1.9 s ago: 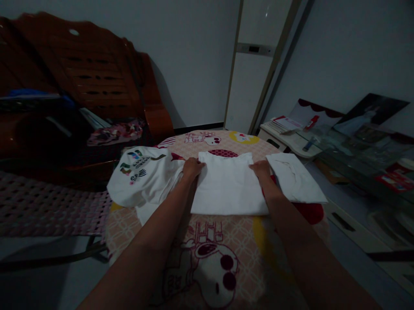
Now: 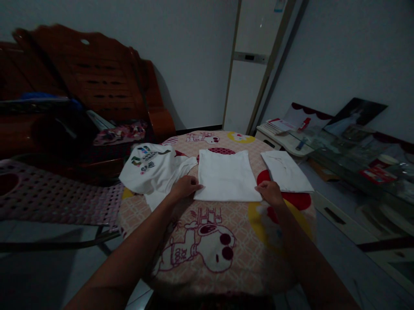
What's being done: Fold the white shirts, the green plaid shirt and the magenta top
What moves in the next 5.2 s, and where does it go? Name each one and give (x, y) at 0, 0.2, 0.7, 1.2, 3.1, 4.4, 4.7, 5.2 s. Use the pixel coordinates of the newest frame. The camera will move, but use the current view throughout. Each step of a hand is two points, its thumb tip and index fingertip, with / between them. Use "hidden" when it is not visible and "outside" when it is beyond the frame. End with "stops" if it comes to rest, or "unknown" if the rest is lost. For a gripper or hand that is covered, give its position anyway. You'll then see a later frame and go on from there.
plain white shirt: (226, 176) (226, 176) (226, 176) (226, 177) (226, 178) (226, 185) stops
left hand: (201, 187)/(196, 188) (203, 191)/(196, 192) (199, 194)/(195, 195) (208, 187)/(210, 180) (204, 149)/(203, 149) (205, 181)/(202, 180) (201, 178)/(199, 183) (199, 168)/(200, 169)
right hand: (256, 187)/(259, 190) (257, 191)/(256, 188) (256, 193)/(254, 188) (250, 189)/(248, 185) (246, 155)/(248, 151) (255, 179)/(254, 178) (258, 175)/(257, 177) (252, 169)/(253, 175)

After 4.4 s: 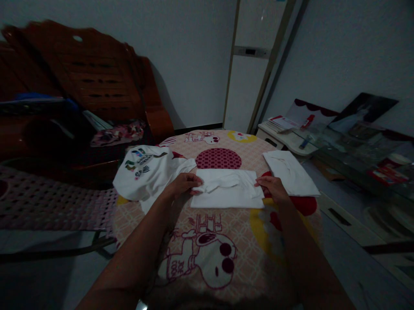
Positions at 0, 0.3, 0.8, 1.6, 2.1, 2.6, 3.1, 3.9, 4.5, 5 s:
left hand: (204, 186)/(201, 184) (200, 183)/(198, 187) (198, 171)/(199, 171) (195, 171)/(197, 168) (220, 179)/(226, 178) (226, 190)/(232, 182) (229, 197)/(233, 182) (200, 172)/(203, 166) (198, 173)/(199, 169) (199, 173)/(198, 169)
right hand: (257, 182)/(256, 181) (261, 178)/(259, 180) (254, 171)/(255, 177) (255, 172)/(255, 176) (233, 188)/(235, 189) (234, 186)/(235, 190) (233, 185)/(231, 176) (250, 175)/(247, 171) (251, 178)/(254, 174) (249, 179)/(252, 175)

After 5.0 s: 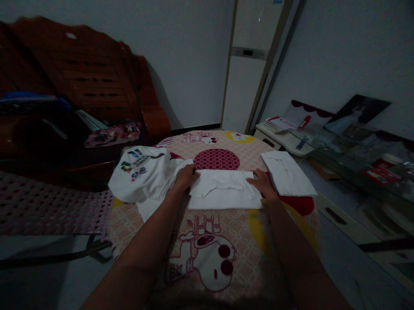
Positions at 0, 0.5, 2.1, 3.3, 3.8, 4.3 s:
plain white shirt: (225, 189) (225, 190) (237, 180) (290, 173) stops
left hand: (197, 174)/(196, 170) (199, 175)/(198, 172) (211, 162)/(212, 163) (286, 158)/(290, 143) (240, 169)/(243, 164) (190, 168)/(191, 164)
right hand: (247, 179)/(250, 175) (247, 179)/(253, 175) (264, 177)/(265, 175) unknown

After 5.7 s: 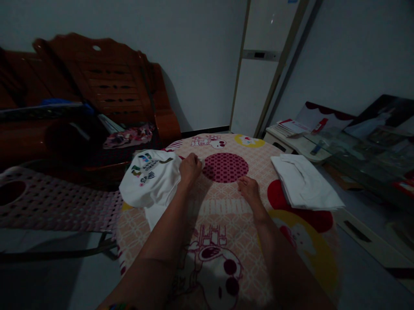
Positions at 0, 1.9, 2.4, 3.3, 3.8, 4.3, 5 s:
white shirt with colorful print: (154, 181) (215, 190) (216, 191) (238, 184) (239, 185) (258, 181) (232, 193)
left hand: (198, 161)/(197, 160) (225, 191)/(232, 179) (228, 194)/(234, 178) (235, 191)/(241, 181) (236, 187)/(240, 175) (235, 170)/(241, 175) (215, 169)/(215, 172)
right hand: (238, 181)/(237, 183) (253, 176)/(256, 171) (251, 178)/(252, 177) (275, 172)/(279, 172) (275, 173)/(279, 173) unknown

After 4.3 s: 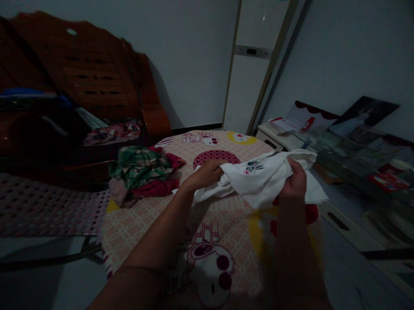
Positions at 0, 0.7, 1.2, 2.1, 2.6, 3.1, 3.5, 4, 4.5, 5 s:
white shirt with colorful print: (249, 177) (224, 190) (216, 167) (223, 176) (225, 175) (227, 178) (231, 188) (228, 188) (231, 182) (227, 182)
left hand: (227, 168)/(233, 172) (207, 167)/(207, 170) (203, 162)/(203, 157) (190, 174)/(197, 162) (200, 174)/(201, 169) (188, 175)/(196, 168) (199, 177)/(201, 172) (207, 176)/(209, 171) (206, 172)/(211, 166) (206, 171)/(211, 165)

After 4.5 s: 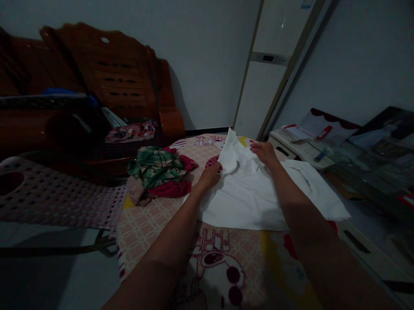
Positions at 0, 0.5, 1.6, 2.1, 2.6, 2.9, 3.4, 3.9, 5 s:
left hand: (218, 177)/(223, 171) (218, 175)/(223, 170) (196, 174)/(200, 166) (194, 174)/(200, 168) (194, 172)/(198, 172) (217, 175)/(219, 174) (227, 165)/(229, 159) (214, 161)/(215, 151) (226, 171)/(225, 164)
right hand: (252, 148)/(248, 144) (254, 172)/(250, 169) (222, 200)/(219, 196) (205, 207)/(199, 205) (215, 203)/(211, 204) (231, 189)/(228, 190) (235, 188)/(233, 190) (238, 183)/(235, 184) (269, 163)/(265, 161)

